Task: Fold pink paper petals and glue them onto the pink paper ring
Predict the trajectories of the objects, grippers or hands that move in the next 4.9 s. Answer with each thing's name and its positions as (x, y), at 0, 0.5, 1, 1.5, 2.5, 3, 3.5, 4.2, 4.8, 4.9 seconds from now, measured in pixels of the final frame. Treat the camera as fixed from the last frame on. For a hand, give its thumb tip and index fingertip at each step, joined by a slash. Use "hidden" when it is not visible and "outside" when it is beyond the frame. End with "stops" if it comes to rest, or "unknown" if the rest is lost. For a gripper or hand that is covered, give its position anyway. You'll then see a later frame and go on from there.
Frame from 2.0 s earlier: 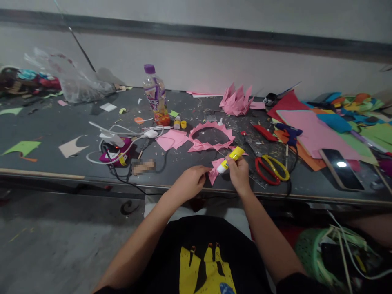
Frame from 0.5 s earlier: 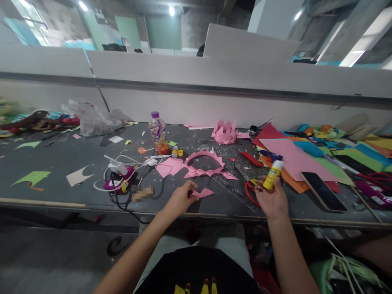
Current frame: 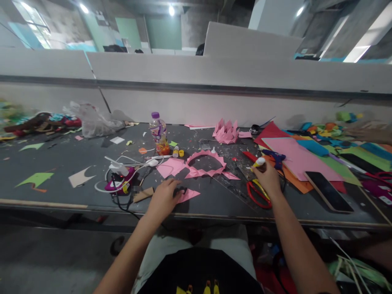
yellow glue stick: (259, 164) (256, 166) (260, 166) (239, 185) (212, 187) (215, 184) (214, 182) (214, 185) (203, 186) (202, 185)
strip of joined pink paper petals: (187, 195) (184, 197) (191, 194) (196, 195) (190, 192) (190, 192) (192, 192) stops
folded pink paper petal: (193, 174) (193, 173) (185, 178) stops
left hand: (182, 193)/(184, 186) (188, 175)/(190, 177) (190, 193)/(190, 192) (192, 197)/(194, 199) (192, 200)/(198, 196) (192, 200)/(198, 197) (196, 197)/(199, 194) (196, 197)/(197, 198) stops
right hand: (251, 167)/(255, 165) (251, 168)/(254, 165) (256, 167)/(260, 159) (238, 187)/(244, 178) (207, 192)/(204, 189) (209, 188)/(207, 189) (208, 187)/(207, 188) (205, 188)/(207, 191) (195, 194)/(199, 194) (194, 194)/(198, 194)

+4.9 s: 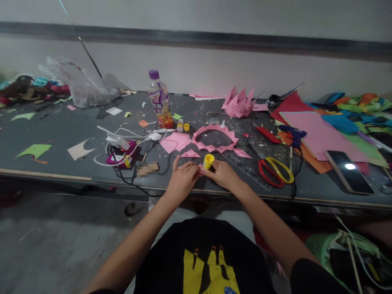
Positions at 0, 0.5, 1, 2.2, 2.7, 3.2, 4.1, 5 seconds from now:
yellow glue stick: (208, 162) (212, 161) (227, 155) (230, 153) (218, 156) (212, 159) (256, 159) (236, 160)
strip of joined pink paper petals: (199, 168) (198, 169) (191, 169) (189, 163) (200, 166) (196, 166) (195, 169) (196, 170)
folded pink paper petal: (190, 154) (190, 154) (190, 154) (190, 154) (190, 154) (190, 154) (193, 153) (218, 167)
left hand: (200, 172)/(200, 172) (200, 173)/(200, 174) (209, 184)/(210, 174) (204, 171)/(208, 171) (199, 169)/(202, 167) (203, 176)/(204, 173) (191, 154)/(193, 153) (205, 180)/(207, 178)
right hand: (200, 170)/(204, 170) (204, 166)/(208, 169) (218, 157)/(219, 161) (221, 156)/(222, 160) (210, 160)/(213, 164) (205, 166)/(208, 167) (247, 158)/(248, 151) (222, 167)/(231, 155)

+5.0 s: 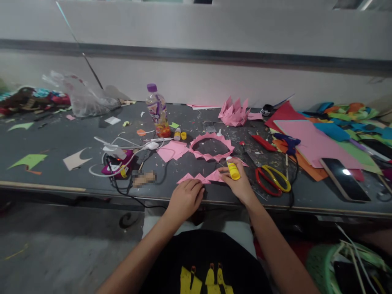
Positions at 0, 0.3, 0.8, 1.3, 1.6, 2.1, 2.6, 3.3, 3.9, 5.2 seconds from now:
yellow glue stick: (233, 169) (228, 171) (227, 171) (225, 172) (225, 173) (225, 173) (223, 173) (216, 186) (214, 188) (216, 193)
folded pink paper petal: (215, 176) (213, 179) stops
left hand: (202, 190)/(205, 188) (200, 194)/(205, 188) (198, 195)/(204, 188) (203, 199)/(206, 184) (203, 199)/(206, 184) (203, 198)/(207, 183) (203, 198)/(206, 183) (204, 198)/(206, 183) (202, 199)/(207, 185) (208, 203)/(207, 184)
right hand: (219, 176)/(227, 164) (216, 178)/(222, 166) (215, 179)/(220, 167) (216, 180)/(217, 168) (217, 180)/(216, 168) (216, 179)/(216, 167) (216, 179)/(215, 168) (216, 192)/(205, 182) (216, 195)/(204, 183) (215, 198)/(206, 185)

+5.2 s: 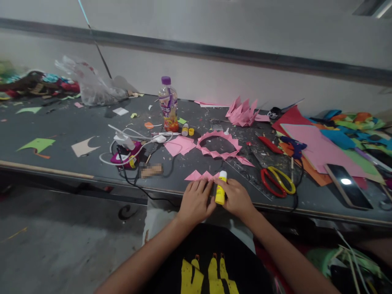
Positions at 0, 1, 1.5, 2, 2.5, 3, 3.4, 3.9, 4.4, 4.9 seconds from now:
yellow glue stick: (221, 189) (244, 178) (230, 180) (232, 179) (231, 184) (223, 168) (216, 171) (240, 162) (229, 183) (225, 185)
left hand: (214, 198)/(213, 180) (223, 205)/(216, 178) (215, 197)/(212, 178) (215, 193)/(212, 178) (212, 191)/(212, 184) (211, 195)/(213, 185) (211, 194)/(212, 184) (212, 193)/(212, 184) (218, 199)/(213, 180) (221, 198)/(214, 179)
right hand: (220, 194)/(212, 181) (233, 177)/(237, 173) (224, 183)/(223, 174) (225, 184)/(224, 172) (218, 193)/(224, 177) (214, 172)/(214, 174) (209, 177)/(213, 180) (231, 161)/(229, 161) (222, 185)/(217, 175) (220, 188)/(214, 178)

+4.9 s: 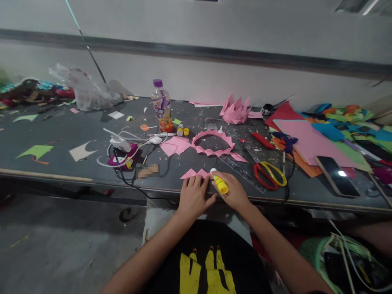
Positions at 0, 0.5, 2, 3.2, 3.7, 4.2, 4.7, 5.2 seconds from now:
yellow glue stick: (219, 181) (228, 171) (227, 174) (226, 167) (226, 167) (221, 177) (216, 187) (217, 186)
strip of joined pink paper petals: (195, 174) (195, 172) (194, 174) (198, 172) (204, 171) stops
left hand: (216, 194)/(209, 176) (210, 185)/(208, 176) (209, 187)/(208, 176) (208, 179)/(207, 179) (207, 180)/(206, 178) (204, 176)/(204, 177) (203, 176)/(205, 177) (201, 174)/(203, 171)
right hand: (215, 184)/(209, 175) (219, 174)/(217, 175) (219, 176)/(217, 166) (218, 172)/(218, 161) (218, 172)/(219, 161) (217, 181)/(212, 169) (216, 193)/(207, 178) (216, 192)/(207, 176)

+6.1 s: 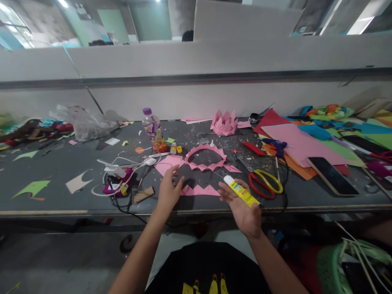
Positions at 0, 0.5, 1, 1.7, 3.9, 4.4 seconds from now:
yellow glue stick: (241, 192) (225, 205) (226, 206) (244, 193) (226, 180) (226, 180)
strip of joined pink paper petals: (193, 191) (193, 191) (193, 191) (192, 190) (192, 155) (185, 140)
folded pink paper petal: (210, 191) (210, 191) (210, 191) (212, 190) (202, 156) (197, 140)
left hand: (183, 177)/(182, 170) (231, 203)/(228, 194) (233, 204)/(228, 197) (219, 204)/(216, 192) (193, 159)/(201, 154) (189, 149)/(192, 146)
right hand: (253, 203)/(233, 181) (217, 216)/(226, 198) (227, 219)/(220, 226) (233, 202)/(232, 193) unknown

